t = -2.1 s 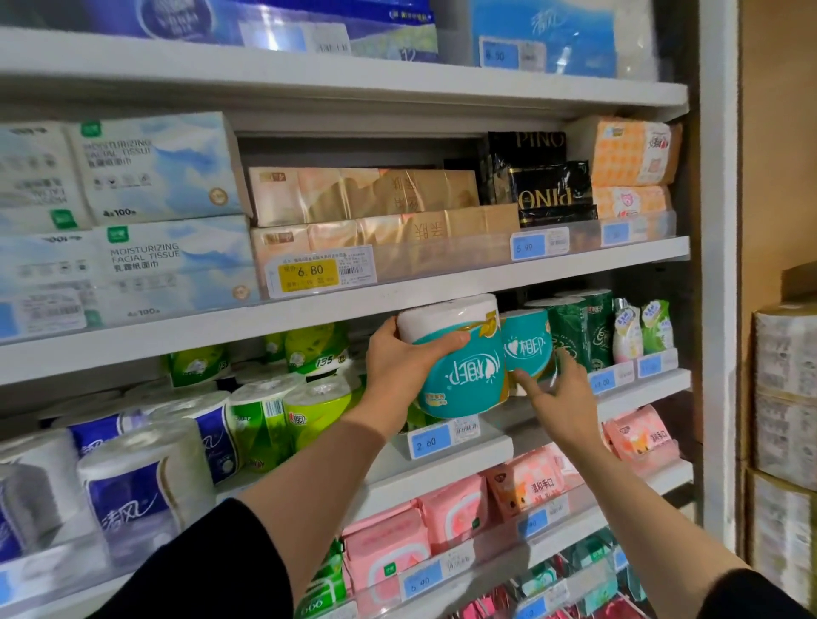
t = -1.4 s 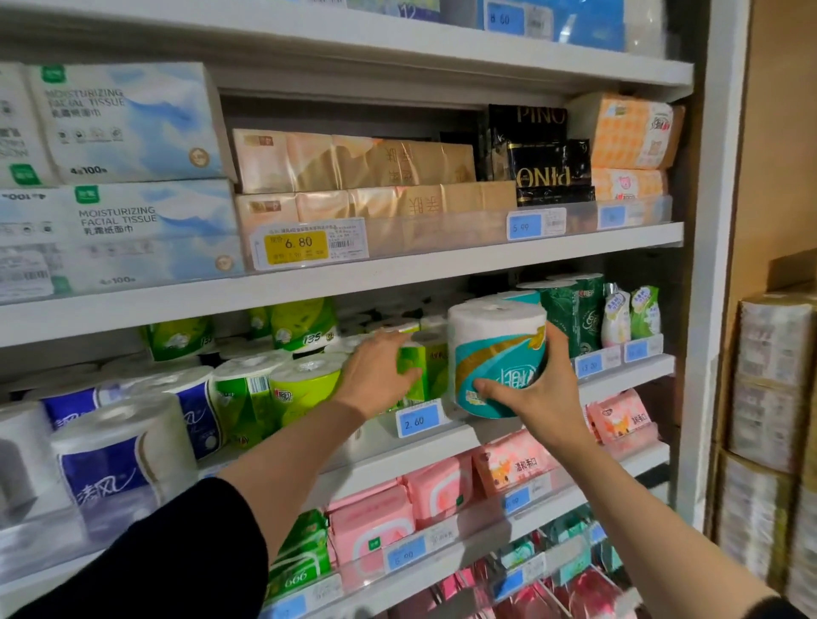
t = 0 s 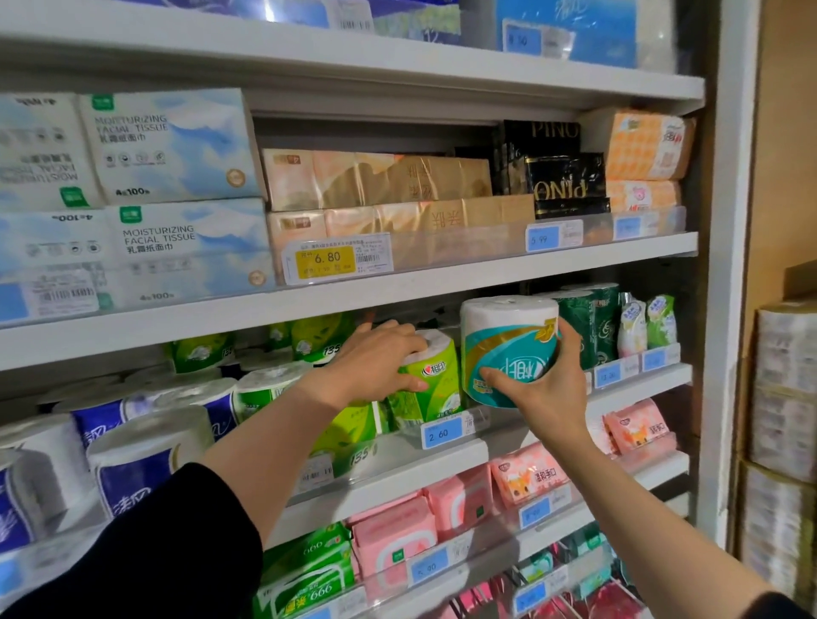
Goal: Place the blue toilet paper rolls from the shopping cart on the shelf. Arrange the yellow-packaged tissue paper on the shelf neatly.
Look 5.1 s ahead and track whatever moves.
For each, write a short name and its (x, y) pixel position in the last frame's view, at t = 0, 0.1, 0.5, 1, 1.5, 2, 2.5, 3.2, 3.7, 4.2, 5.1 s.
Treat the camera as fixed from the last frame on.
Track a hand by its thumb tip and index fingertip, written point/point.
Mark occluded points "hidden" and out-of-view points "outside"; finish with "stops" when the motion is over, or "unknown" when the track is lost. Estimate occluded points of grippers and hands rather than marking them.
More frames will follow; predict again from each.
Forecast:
teal toilet paper roll: (509, 350) (507, 350) (496, 352) (488, 354) (488, 355) (494, 370) (487, 392) hidden hidden hidden hidden
green toilet paper roll: (425, 379) (424, 378) (426, 386) (440, 379) (443, 380) (442, 385) (418, 399) hidden hidden hidden hidden
left hand: (429, 383)/(428, 345) (428, 383)/(426, 346) (424, 395)/(430, 352) (456, 415)/(435, 345) (456, 418)/(444, 342) (431, 438)/(424, 364) (243, 552)/(245, 501) outside outside outside outside
right hand: (481, 374)/(540, 320) (478, 374)/(538, 318) (470, 380)/(531, 320) (470, 373)/(516, 334) (474, 380)/(518, 360) (494, 393)/(523, 376) (297, 471)/(315, 438) outside outside outside outside

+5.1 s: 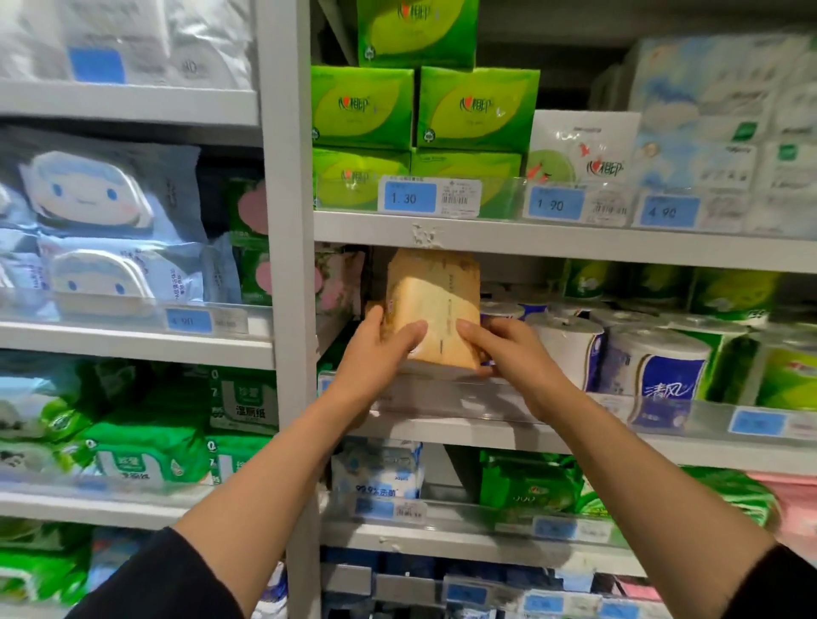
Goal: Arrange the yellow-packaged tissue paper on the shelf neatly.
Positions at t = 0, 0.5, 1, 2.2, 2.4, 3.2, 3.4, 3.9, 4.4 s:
yellow tissue pack: (433, 310) (459, 321) (446, 309) (518, 317) (508, 337) (504, 348) (503, 344) (428, 361) (412, 365)
yellow tissue pack: (408, 333) (408, 333) (408, 333) (420, 346) (414, 340) (415, 331) (418, 312) stops
left hand: (426, 321)/(409, 313) (433, 325)/(431, 303) (405, 330)/(408, 335) (429, 363)/(414, 302) (427, 349)/(403, 308) (409, 314)/(370, 284) (399, 324)/(383, 328) (359, 322)/(373, 325) (360, 325)/(367, 334)
right hand: (460, 322)/(458, 326) (475, 324)/(483, 297) (467, 325)/(478, 305) (525, 338)/(548, 318) (522, 350)/(538, 337) (520, 353)/(531, 350) (521, 353)/(526, 345) (453, 376)/(455, 358) (434, 374)/(437, 320)

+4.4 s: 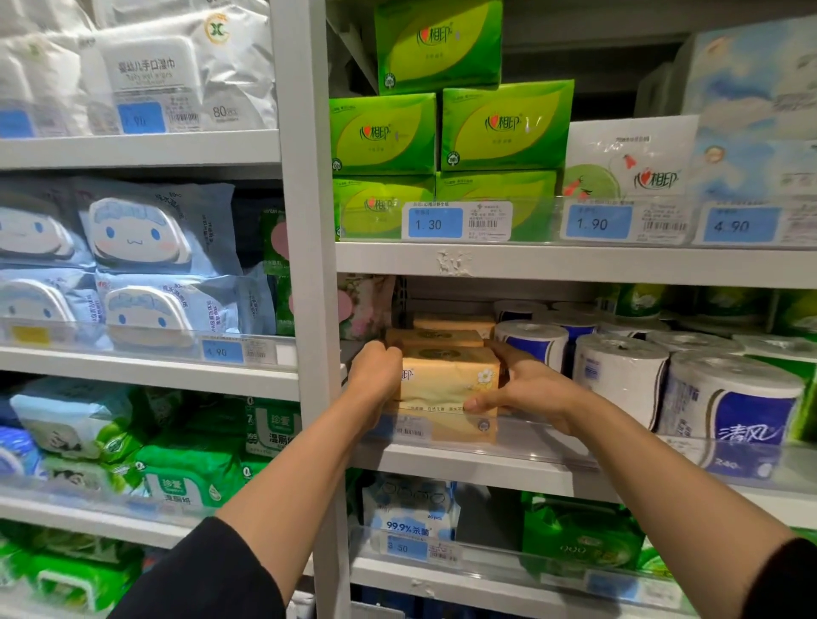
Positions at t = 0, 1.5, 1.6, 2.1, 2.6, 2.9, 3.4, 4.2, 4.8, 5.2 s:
yellow tissue pack: (443, 396) (434, 398) (433, 399) (429, 393) (423, 393) (423, 395) (424, 399) (415, 384) (416, 392) (405, 392)
yellow tissue pack: (453, 325) (453, 325) (453, 325) (449, 327) (442, 327) (433, 319) (436, 320) (437, 326) stops
left hand: (389, 352)/(395, 363) (481, 407)/(424, 384) (484, 404)/(424, 385) (459, 355)/(413, 384) (448, 358)/(412, 381) (458, 357)/(412, 376) (453, 352)/(411, 384) (472, 388)/(436, 365) (468, 391)/(442, 370) (512, 408)/(503, 366)
right hand: (467, 406)/(470, 346) (529, 379)/(528, 326) (525, 375)/(531, 327) (471, 332)/(469, 334) (476, 336)/(463, 330) (456, 324)/(449, 310) (454, 327)/(454, 324) (458, 335)/(447, 323) (469, 337)/(461, 344) (594, 341)/(579, 330)

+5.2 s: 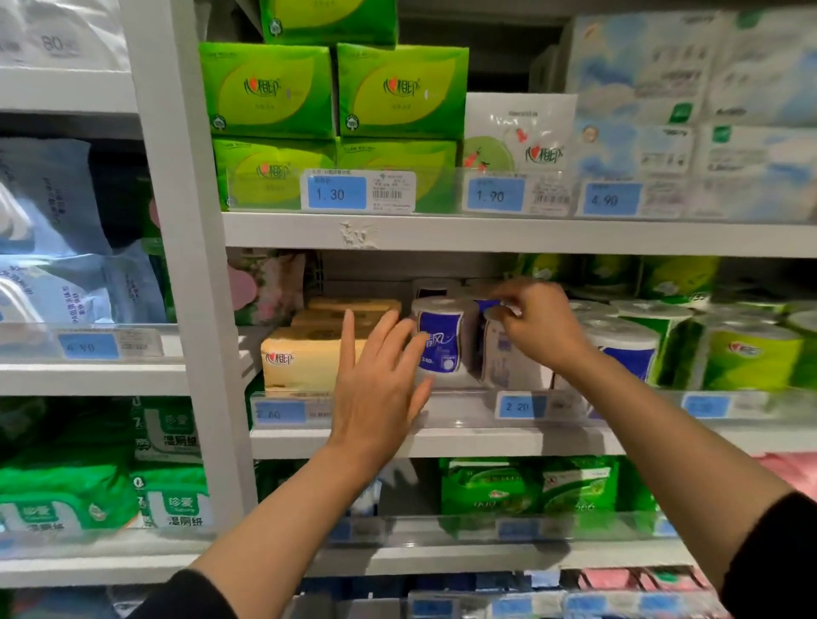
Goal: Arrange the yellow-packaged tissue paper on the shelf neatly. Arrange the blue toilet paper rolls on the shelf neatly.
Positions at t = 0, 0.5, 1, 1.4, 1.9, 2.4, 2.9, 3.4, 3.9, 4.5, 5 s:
blue and white toilet paper roll: (618, 361) (618, 361) (618, 361) (618, 361) (618, 361) (602, 364) (616, 321) (595, 291) (635, 317) (666, 330) (494, 328)
blue and white toilet paper roll: (443, 337) (452, 335) (462, 345) (466, 362) (458, 376) (465, 363) stops
blue and white toilet paper roll: (517, 355) (549, 340) (576, 349) (565, 360) (552, 367) (560, 359) stops
left hand: (425, 380)/(416, 340) (432, 344)/(446, 296) (459, 333)/(453, 304) (470, 341)/(458, 318) (470, 353)/(455, 325) (564, 370)/(553, 319) (559, 366)/(556, 315) (563, 365)/(559, 313) (559, 361)/(558, 311) (724, 391)/(636, 268) (559, 370)/(462, 280)
right hand: (498, 311)/(486, 302) (529, 338)/(514, 305) (507, 344)/(542, 333) (501, 351)/(521, 328) (531, 350)/(521, 336) (621, 341)/(621, 324) (630, 321)/(661, 287) (615, 285)/(646, 287) (634, 323)/(676, 292) (696, 346)/(731, 294) (580, 320)/(580, 304)

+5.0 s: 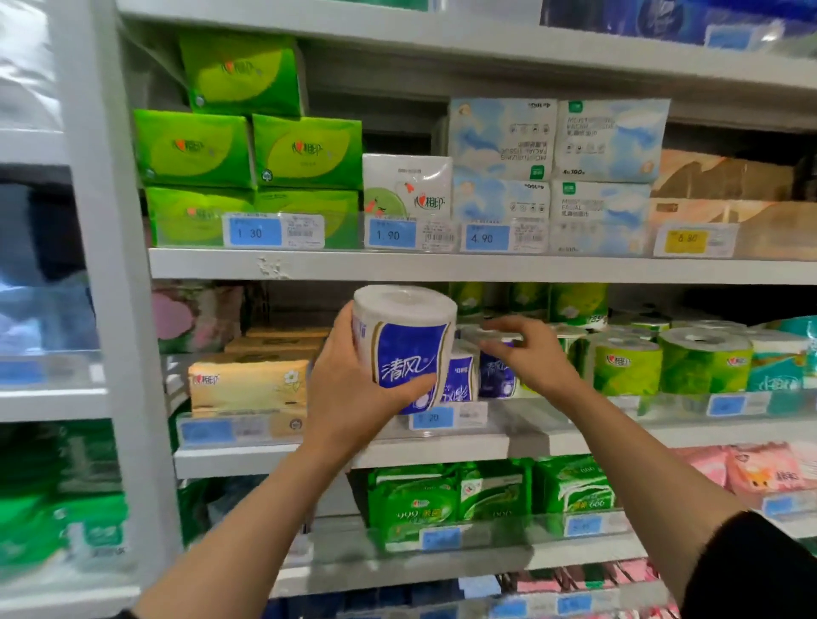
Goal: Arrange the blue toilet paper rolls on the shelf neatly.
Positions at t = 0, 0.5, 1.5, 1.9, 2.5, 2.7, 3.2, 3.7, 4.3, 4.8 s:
blue and white toilet paper roll: (403, 347) (323, 359) (238, 349) (233, 350) (269, 341) (253, 340) (240, 337) (236, 338) (238, 335) (246, 340)
blue and white toilet paper roll: (361, 374) (361, 374) (361, 374) (356, 370) (436, 372) (427, 374) (454, 365) (454, 365) (454, 365) (430, 373)
blue and white toilet paper roll: (457, 376) (431, 376) (529, 376) stops
blue and white toilet paper roll: (408, 333) (408, 333) (408, 333) (408, 333) (408, 333) (408, 333) (407, 331) (398, 347) (361, 346) (373, 338)
left hand: (435, 376)/(365, 305) (360, 386)/(285, 322) (283, 373)/(208, 319) (287, 380)/(187, 324) (316, 374)/(225, 315) (301, 372)/(207, 312) (287, 361)/(195, 300) (279, 373)/(188, 314) (284, 369)/(192, 314) (295, 373)/(199, 309)
right hand: (476, 338)/(479, 326) (420, 388)/(427, 344) (359, 325)/(369, 328) (346, 374)/(375, 331) (421, 375)/(436, 342) (395, 362)/(414, 332) (373, 353)/(385, 317) (384, 342)/(403, 313) (364, 332)/(371, 315) (409, 367)/(427, 338)

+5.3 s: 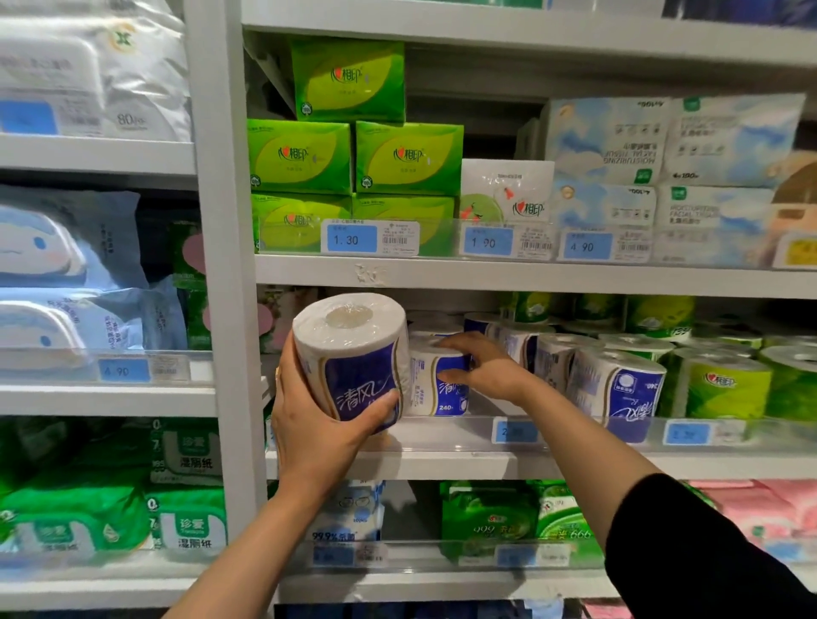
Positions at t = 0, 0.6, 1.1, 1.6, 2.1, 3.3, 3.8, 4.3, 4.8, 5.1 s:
blue and white toilet paper roll: (352, 360) (403, 363) (457, 358) (460, 369) (476, 358) (516, 394) stops
blue and white toilet paper roll: (437, 379) (454, 381) (439, 377) (420, 371) (420, 371) (444, 392) (430, 386) stops
blue and white toilet paper roll: (617, 393) (617, 393) (617, 393) (617, 393) (617, 393) (617, 393) (617, 393) (610, 394) (617, 358) (625, 359)
left hand: (394, 397)/(301, 326) (446, 397)/(353, 326) (495, 392)/(413, 312) (403, 386)/(387, 373) (415, 391)/(389, 364) (459, 383)/(460, 352) (490, 389)/(488, 360) (491, 390)/(484, 364) (491, 388)/(484, 362) (586, 382)/(546, 329)
right hand: (444, 377)/(437, 347) (441, 367)/(452, 339) (485, 358)/(466, 313) (455, 363)/(469, 337) (472, 350)/(478, 331) (510, 359)/(518, 362) (545, 333)/(531, 324) (591, 396)/(613, 359) (604, 352)/(626, 321) (629, 357)/(645, 324)

